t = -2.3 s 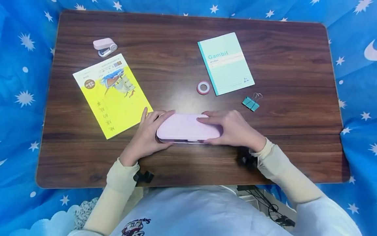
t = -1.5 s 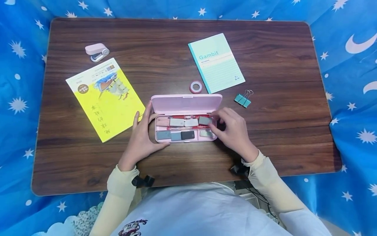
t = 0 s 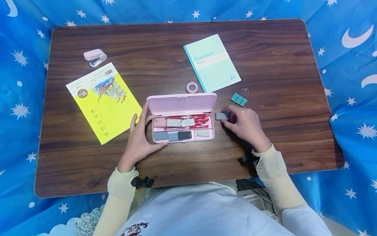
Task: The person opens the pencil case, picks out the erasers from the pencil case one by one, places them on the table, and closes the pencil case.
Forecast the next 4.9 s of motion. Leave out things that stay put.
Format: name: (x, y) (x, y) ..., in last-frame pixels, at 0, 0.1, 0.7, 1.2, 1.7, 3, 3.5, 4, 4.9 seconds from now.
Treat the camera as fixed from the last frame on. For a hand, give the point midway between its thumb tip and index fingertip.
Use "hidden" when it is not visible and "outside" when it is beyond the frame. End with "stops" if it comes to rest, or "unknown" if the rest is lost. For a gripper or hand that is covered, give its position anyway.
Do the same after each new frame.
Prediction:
white eraser with rounded end: (187, 123) (187, 123) (187, 122) (187, 123) (189, 122) (239, 115) stops
right hand: (226, 116) (224, 115) (194, 123) (191, 123) (191, 122) (243, 115) (242, 112) (184, 124) (176, 123)

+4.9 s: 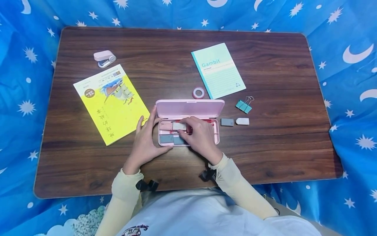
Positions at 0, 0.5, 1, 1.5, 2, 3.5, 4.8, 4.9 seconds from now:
light gray rectangular eraser: (179, 126) (205, 122) (233, 129) (230, 130) hidden hidden (229, 129) (229, 129)
pink eraser: (166, 126) (166, 126) (166, 126) (166, 126) (166, 126) (213, 121) (244, 128) (244, 128)
right hand: (182, 126) (208, 123) (236, 129) (233, 131) (216, 126) (217, 122) (248, 129) (248, 129)

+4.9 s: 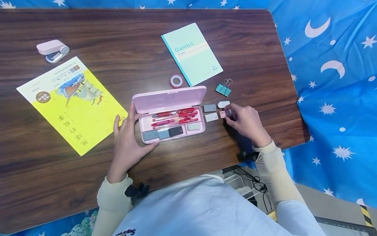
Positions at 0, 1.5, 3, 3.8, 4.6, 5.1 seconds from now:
small pale green eraser: (194, 127) (193, 127) (214, 127) hidden (216, 127) (216, 127)
right hand: (229, 114) (198, 128) (219, 126) (206, 123) (184, 130) (184, 131)

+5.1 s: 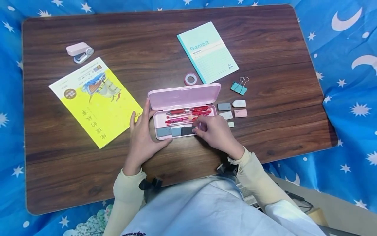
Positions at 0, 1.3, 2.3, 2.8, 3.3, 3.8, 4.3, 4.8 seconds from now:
black eraser: (188, 130) (241, 123) stops
blue-gray eraser: (176, 132) (176, 132) (179, 131) (179, 130) (179, 131) (232, 134) (230, 132) (234, 134)
right hand: (197, 129) (251, 121) (189, 129) (187, 130) (188, 130) (239, 133) (238, 132) (195, 132)

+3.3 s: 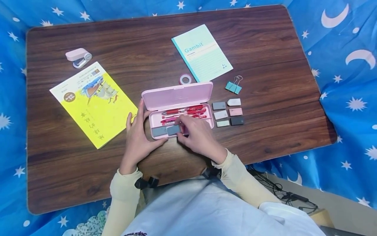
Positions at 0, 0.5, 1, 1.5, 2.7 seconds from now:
blue-gray eraser: (173, 130) (226, 132) stops
dark gray eraser: (159, 131) (159, 131) (159, 131) (159, 131) (167, 128)
right hand: (182, 129) (233, 131) (233, 131) (189, 131) (176, 126)

